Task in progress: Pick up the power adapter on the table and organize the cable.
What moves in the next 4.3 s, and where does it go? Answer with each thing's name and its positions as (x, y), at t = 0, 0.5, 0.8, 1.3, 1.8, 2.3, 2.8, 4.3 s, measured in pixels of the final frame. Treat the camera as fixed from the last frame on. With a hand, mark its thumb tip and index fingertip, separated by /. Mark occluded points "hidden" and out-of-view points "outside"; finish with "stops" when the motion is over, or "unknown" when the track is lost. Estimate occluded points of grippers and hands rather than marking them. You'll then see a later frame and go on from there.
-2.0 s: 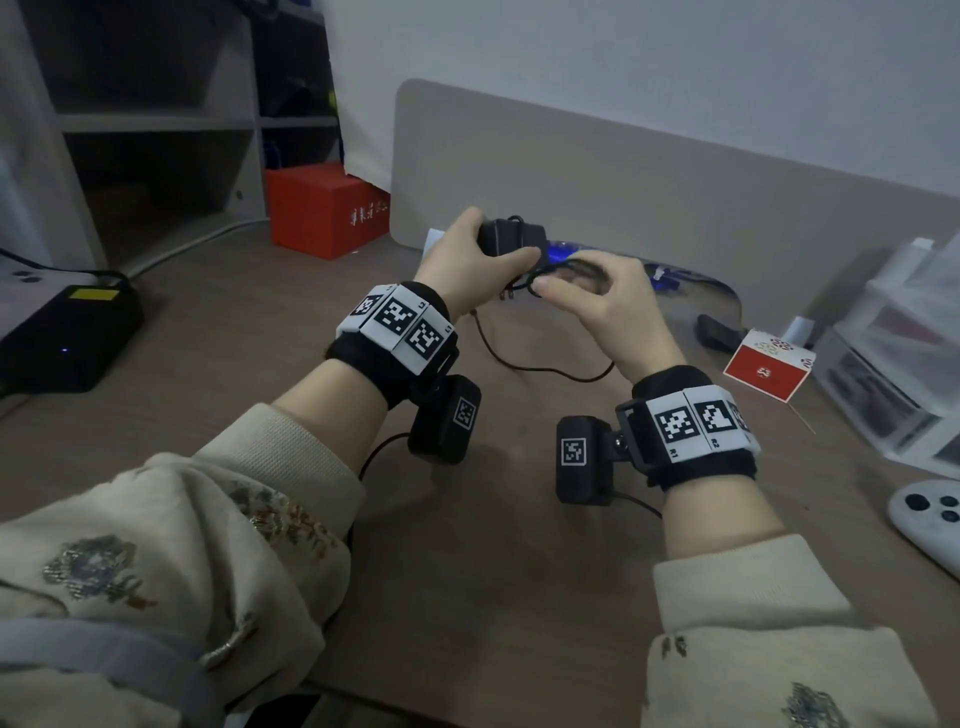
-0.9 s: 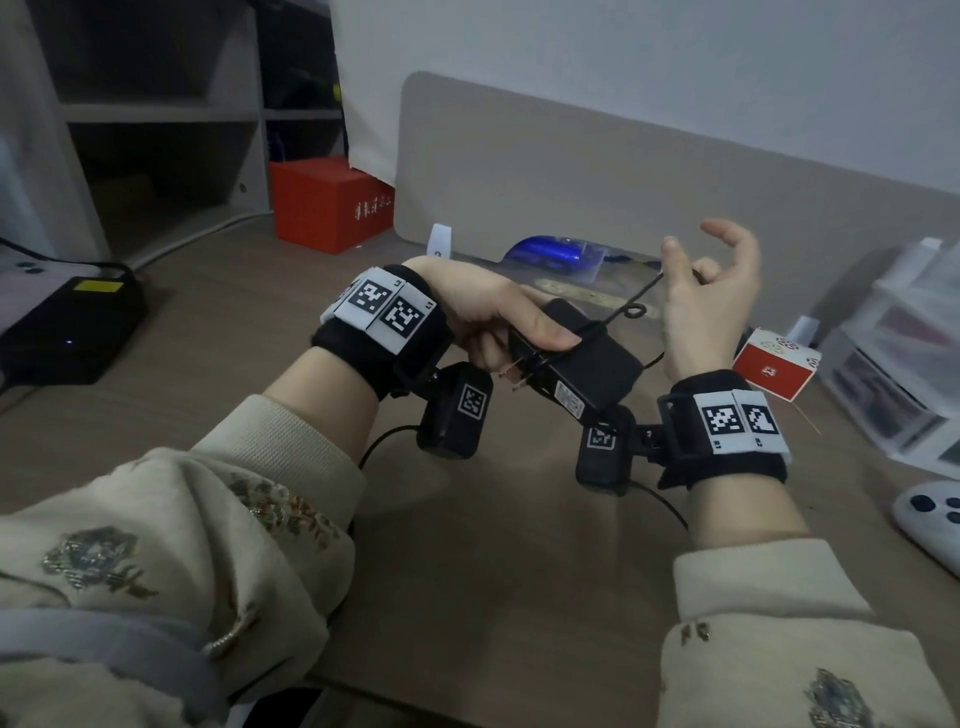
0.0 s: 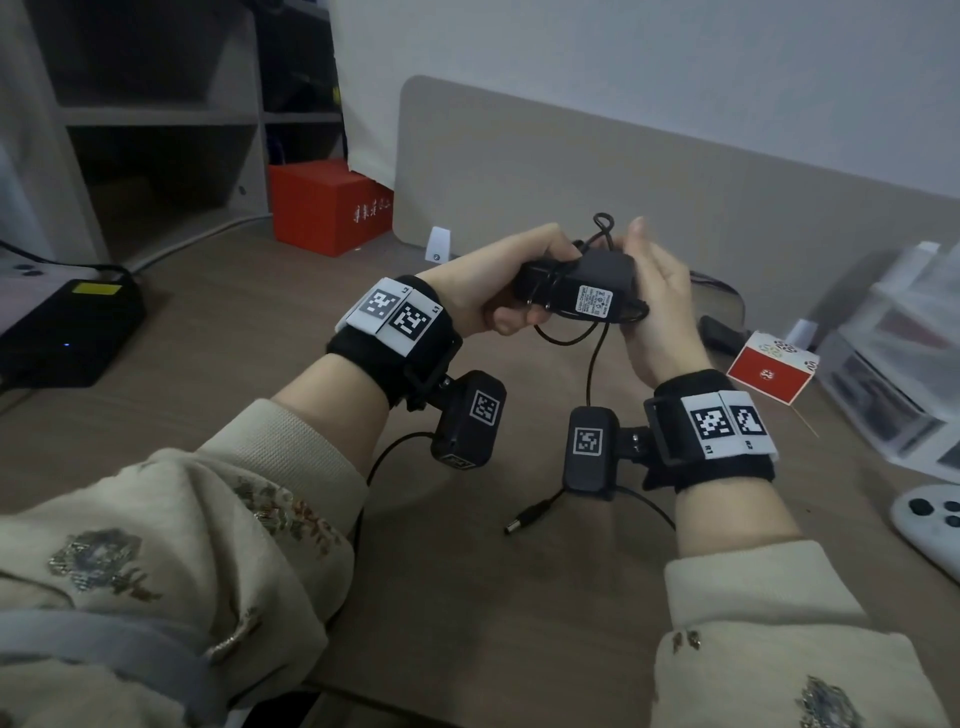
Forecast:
black power adapter with cable: (581, 287) (579, 291) (585, 264) (518, 190) (521, 231) (561, 310) (568, 320) (523, 214)
left hand: (573, 255)/(567, 295) (573, 257)/(561, 298) (569, 235)/(570, 276) (495, 173)/(517, 200) (527, 219)/(521, 248) (564, 269)/(543, 310) (585, 258)/(554, 316) (519, 191)/(520, 228)
right hand: (633, 223)/(589, 247) (600, 249)/(587, 257) (584, 259)/(581, 244) (543, 287)/(522, 298) (542, 260)/(539, 287) (549, 256)/(557, 280) (572, 247)/(579, 265) (535, 272)/(533, 300)

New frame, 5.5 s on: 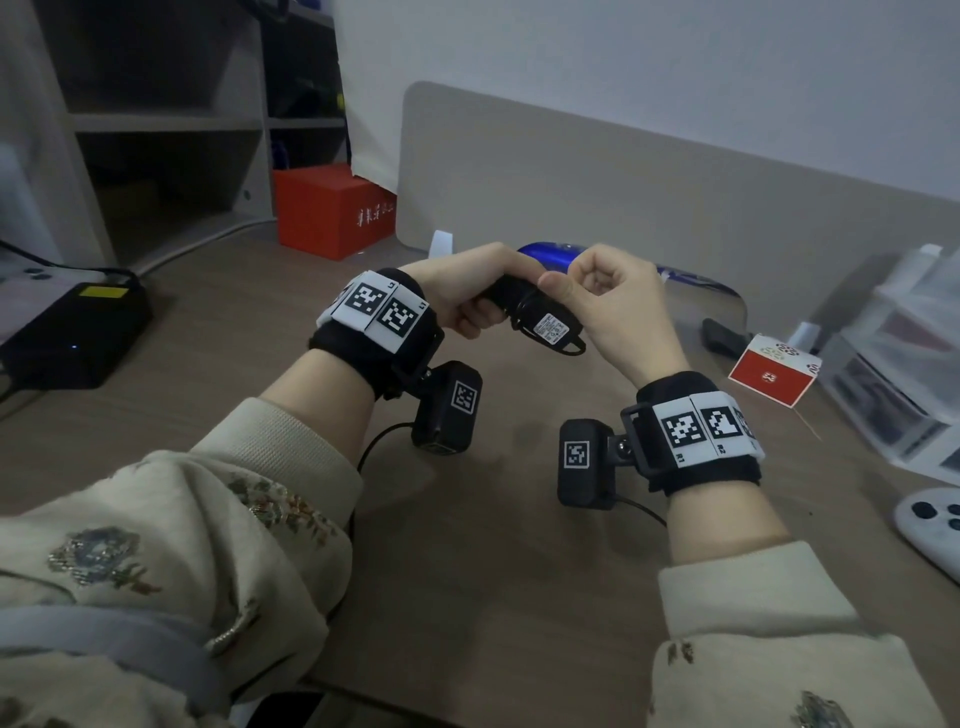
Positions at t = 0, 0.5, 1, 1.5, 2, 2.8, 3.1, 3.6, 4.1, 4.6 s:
black power adapter with cable: (537, 312) (548, 327) (581, 284) (597, 247) (540, 202) (529, 207) (544, 226) (550, 245) (535, 245) (552, 253)
left hand: (542, 283)/(518, 299) (565, 288)/(532, 320) (568, 244)/(585, 285) (584, 221)/(585, 260) (531, 182)/(542, 220) (534, 179)/(506, 222) (546, 210)/(514, 224) (564, 223)/(535, 225) (547, 224)/(518, 236) (563, 247)/(557, 232)
right hand: (534, 268)/(572, 292) (553, 278)/(592, 308) (593, 241)/(585, 258) (595, 263)/(585, 283) (547, 266)/(538, 311) (555, 268)/(546, 260) (562, 257)/(552, 259) (575, 245)/(593, 229) (569, 260)/(550, 237) (580, 254)/(575, 234)

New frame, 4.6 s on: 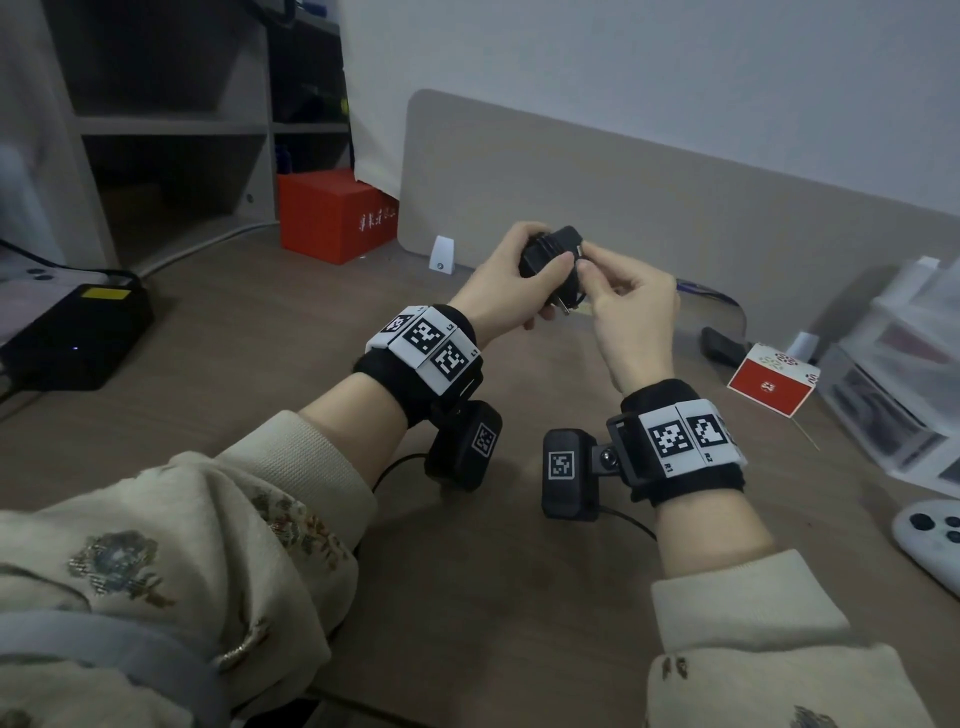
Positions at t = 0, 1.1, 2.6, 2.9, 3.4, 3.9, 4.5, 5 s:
black power adapter with cable: (554, 261) (554, 253) (556, 245) (561, 249) (561, 272) (560, 270) (567, 278) (569, 274)
left hand: (564, 255)/(559, 240) (548, 261)/(544, 229) (549, 255)/(551, 221) (547, 266)/(561, 223) (561, 283)/(573, 264) (554, 265)/(570, 248) (572, 273)/(576, 258) (576, 255)/(577, 251)
right hand: (581, 262)/(577, 242) (587, 272)/(579, 242) (585, 265)/(574, 239) (564, 268)/(577, 246) (578, 279)/(591, 294) (574, 263)/(579, 272) (588, 271)/(588, 269) (585, 250)/(586, 265)

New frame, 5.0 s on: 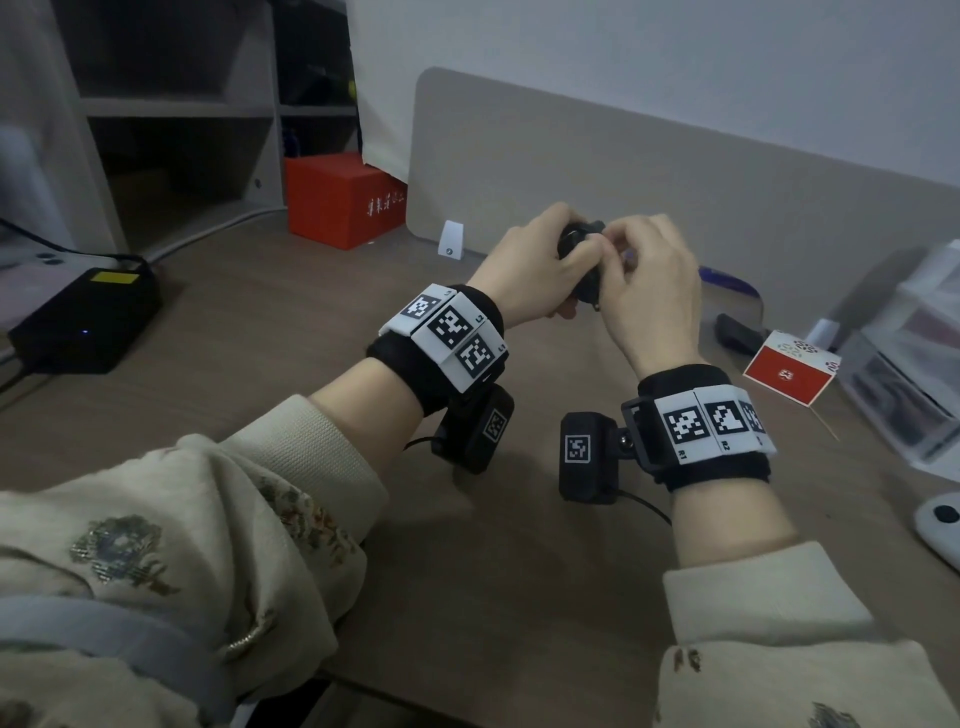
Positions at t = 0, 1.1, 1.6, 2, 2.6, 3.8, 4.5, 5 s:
black power adapter with cable: (582, 257) (584, 265) (580, 242) (586, 260) (580, 269) (575, 235) (583, 247) (579, 222)
left hand: (589, 237)/(591, 232) (588, 246)/(600, 242) (575, 231)/(592, 225) (590, 243)/(602, 243) (592, 215)/(588, 249) (588, 201)/(584, 202) (599, 208)/(598, 218) (588, 186)/(588, 193)
right hand: (599, 231)/(600, 247) (601, 231)/(613, 241) (598, 236)/(607, 218) (617, 246)/(603, 247) (618, 250)/(592, 250) (601, 228)/(602, 218) (610, 224)/(591, 224) (607, 202)/(608, 196)

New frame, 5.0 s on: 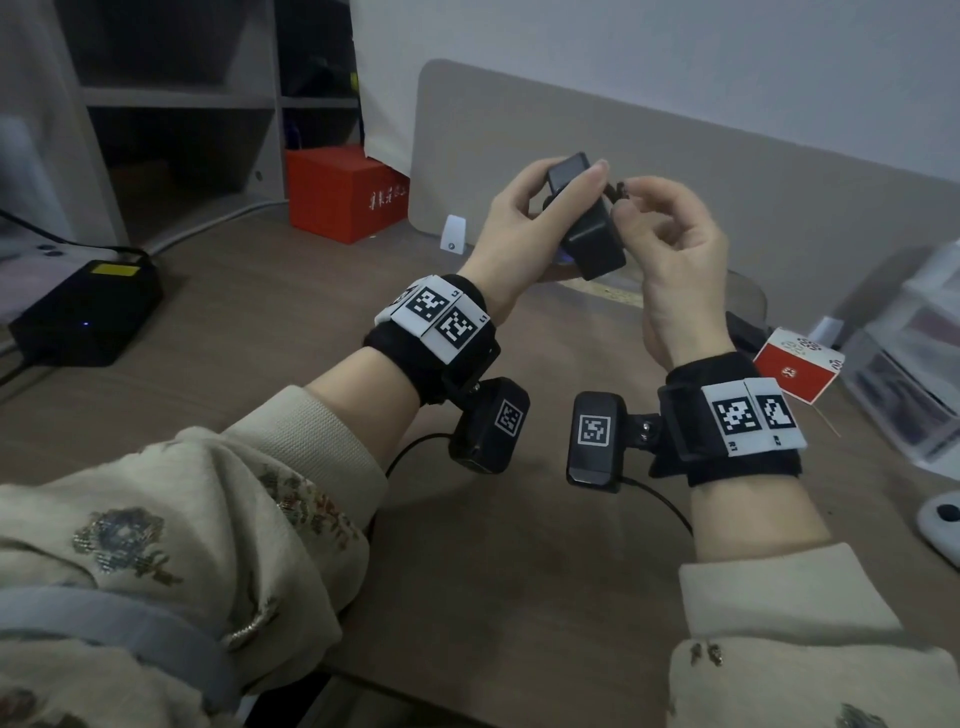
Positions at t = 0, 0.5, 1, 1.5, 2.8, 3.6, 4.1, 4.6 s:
black power adapter with cable: (585, 216) (585, 228) (584, 245) (584, 239) (588, 232) (582, 213) (576, 212) (575, 217)
left hand: (595, 180)/(594, 187) (613, 186)/(595, 197) (645, 241)/(599, 210) (640, 233)/(592, 208) (628, 243)/(625, 248) (619, 207)/(628, 225) (614, 199)/(617, 219) (611, 199)/(616, 220)
right hand: (614, 196)/(616, 190) (626, 215)/(609, 208) (622, 263)/(605, 251) (616, 245)/(599, 243) (601, 237)/(595, 227) (623, 216)/(613, 207) (604, 220)/(604, 209) (602, 213)/(593, 207)

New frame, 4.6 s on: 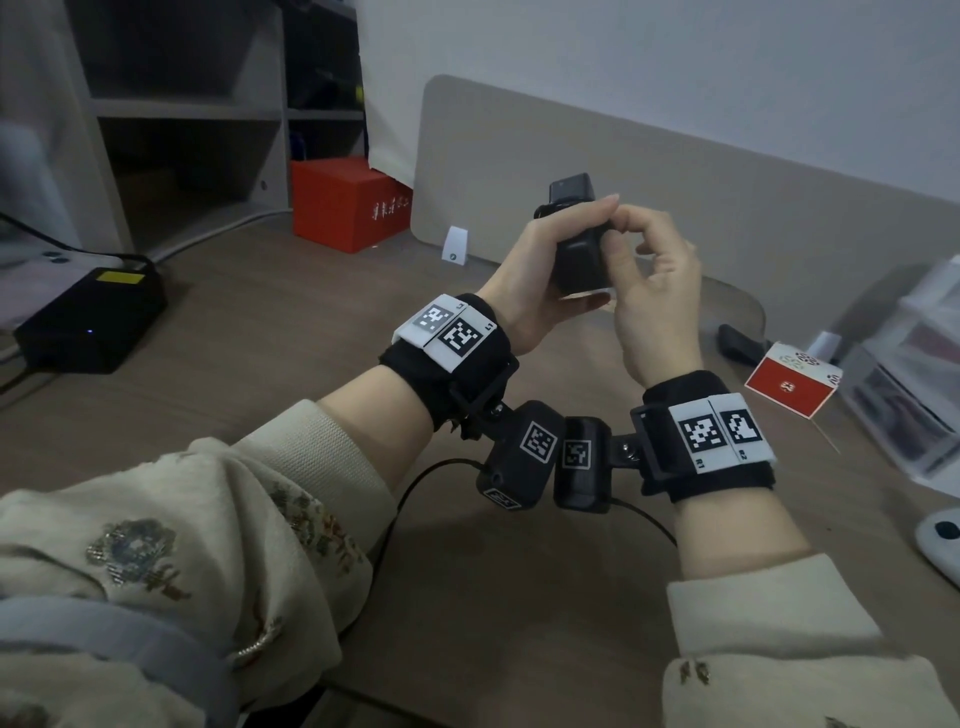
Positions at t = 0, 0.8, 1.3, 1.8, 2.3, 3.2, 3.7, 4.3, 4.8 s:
black power adapter with cable: (576, 233) (572, 229) (564, 224) (576, 218) (572, 226) (583, 243) (579, 258) (580, 260) (579, 270)
left hand: (612, 215)/(617, 236) (616, 230)/(637, 242) (602, 218)/(593, 235) (605, 227)/(614, 230) (601, 229)/(606, 233) (581, 189)/(609, 271) (599, 212)/(608, 271) (600, 214)/(606, 269) (592, 220)/(591, 274)
right hand: (602, 229)/(593, 223) (605, 225)/(601, 235) (594, 224)/(609, 259) (601, 221)/(616, 268) (604, 226)/(616, 270) (647, 210)/(634, 269) (601, 227)/(594, 233) (600, 227)/(600, 237) (598, 222)/(586, 234)

